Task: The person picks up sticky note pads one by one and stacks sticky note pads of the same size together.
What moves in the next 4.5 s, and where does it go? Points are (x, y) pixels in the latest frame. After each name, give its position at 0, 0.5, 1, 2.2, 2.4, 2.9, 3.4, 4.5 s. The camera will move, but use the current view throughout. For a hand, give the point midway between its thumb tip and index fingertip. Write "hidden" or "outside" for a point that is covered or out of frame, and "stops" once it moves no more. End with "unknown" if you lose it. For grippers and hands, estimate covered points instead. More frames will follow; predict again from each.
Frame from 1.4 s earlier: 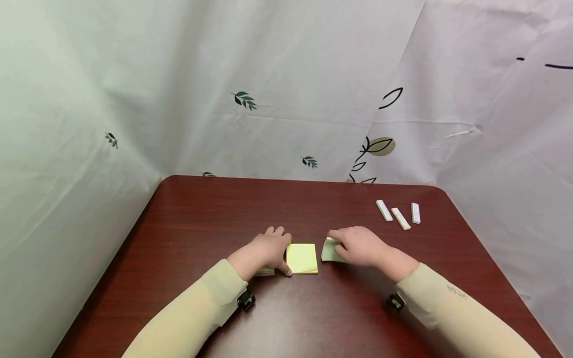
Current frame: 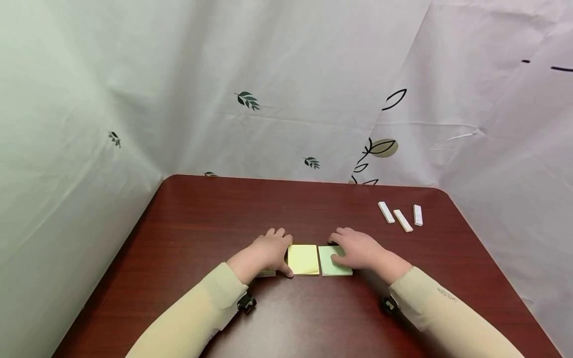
green square sticky note pad: (335, 261) (335, 260) (336, 259) (316, 254) (314, 258) (313, 258) (307, 259) (304, 258)
left hand: (288, 267) (288, 266) (288, 264) (288, 262) (289, 262) (285, 262) (285, 263) (286, 255)
right hand: (329, 253) (340, 260) (342, 261) (323, 248) (318, 250) (317, 254) (311, 254) (311, 246)

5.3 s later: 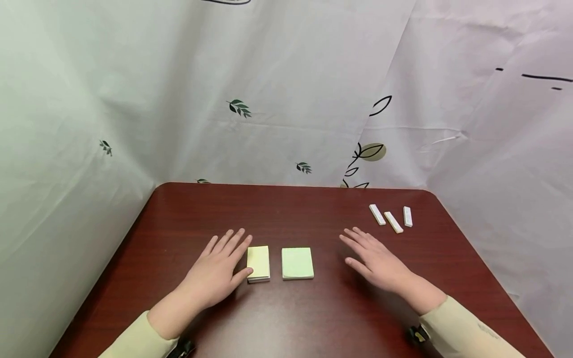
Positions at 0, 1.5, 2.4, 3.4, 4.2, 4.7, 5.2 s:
narrow green sticky note pad: (378, 214) (375, 212) (369, 220) (336, 258) stops
right hand: (340, 251) (375, 211) (368, 219) (332, 256) (329, 254) (332, 263) (333, 270)

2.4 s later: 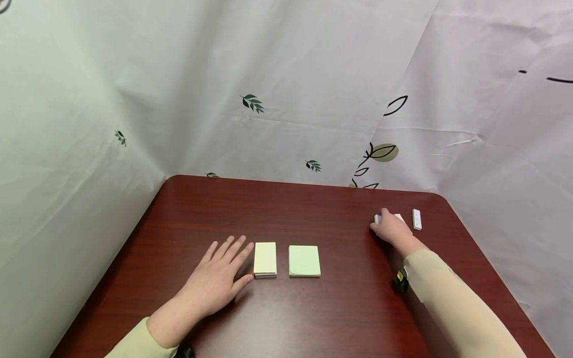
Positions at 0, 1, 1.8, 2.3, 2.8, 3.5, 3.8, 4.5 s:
narrow green sticky note pad: (379, 221) (345, 258) (342, 258) (342, 261) (343, 262) (341, 255) (340, 252) (340, 263)
right hand: (377, 220) (339, 256) (336, 254) (340, 262) (340, 269) (347, 267) (342, 254) (337, 254)

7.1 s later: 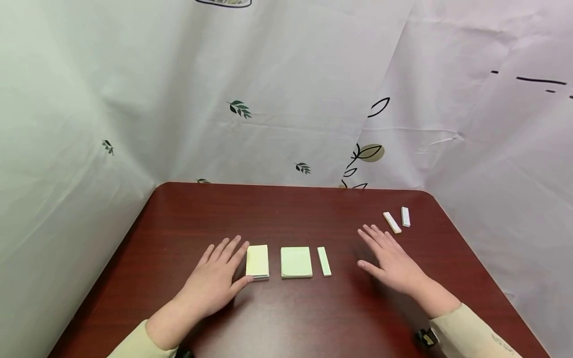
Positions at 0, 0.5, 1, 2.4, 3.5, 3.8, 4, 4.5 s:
left hand: (245, 263) (296, 258) (314, 256) (316, 265) stops
right hand: (357, 249) (355, 253) (359, 254) (357, 254) (392, 224) (395, 227) stops

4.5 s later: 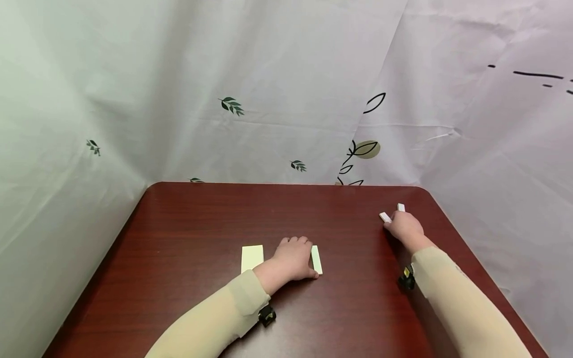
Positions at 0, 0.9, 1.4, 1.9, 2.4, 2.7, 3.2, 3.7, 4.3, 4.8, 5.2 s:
narrow yellow sticky note pad: (388, 220) (349, 252) (335, 257) (331, 257) (334, 259) (334, 259) (334, 259) (333, 255) (334, 247) (337, 260) (334, 258)
right hand: (389, 228) (348, 252) (333, 260) (327, 258) (332, 268) (333, 271) (333, 269) (339, 266) (339, 250) (334, 249) (330, 246)

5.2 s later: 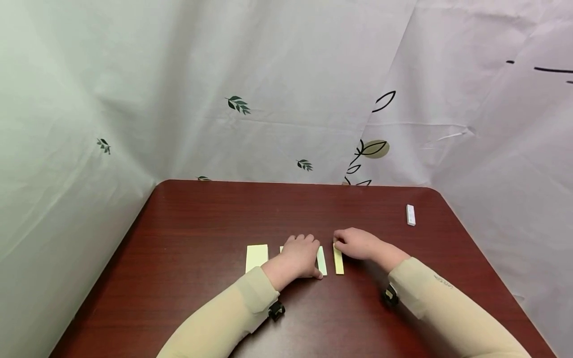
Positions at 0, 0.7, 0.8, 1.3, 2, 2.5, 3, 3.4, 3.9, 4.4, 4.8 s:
narrow yellow sticky note pad: (338, 260) (338, 260) (338, 260) (339, 260) (339, 259) (337, 251) (332, 247) (325, 255) (322, 256) stops
right hand: (335, 247) (340, 253) (338, 255) (337, 261) (337, 254) (337, 244) (332, 240) (324, 247) (320, 250) stops

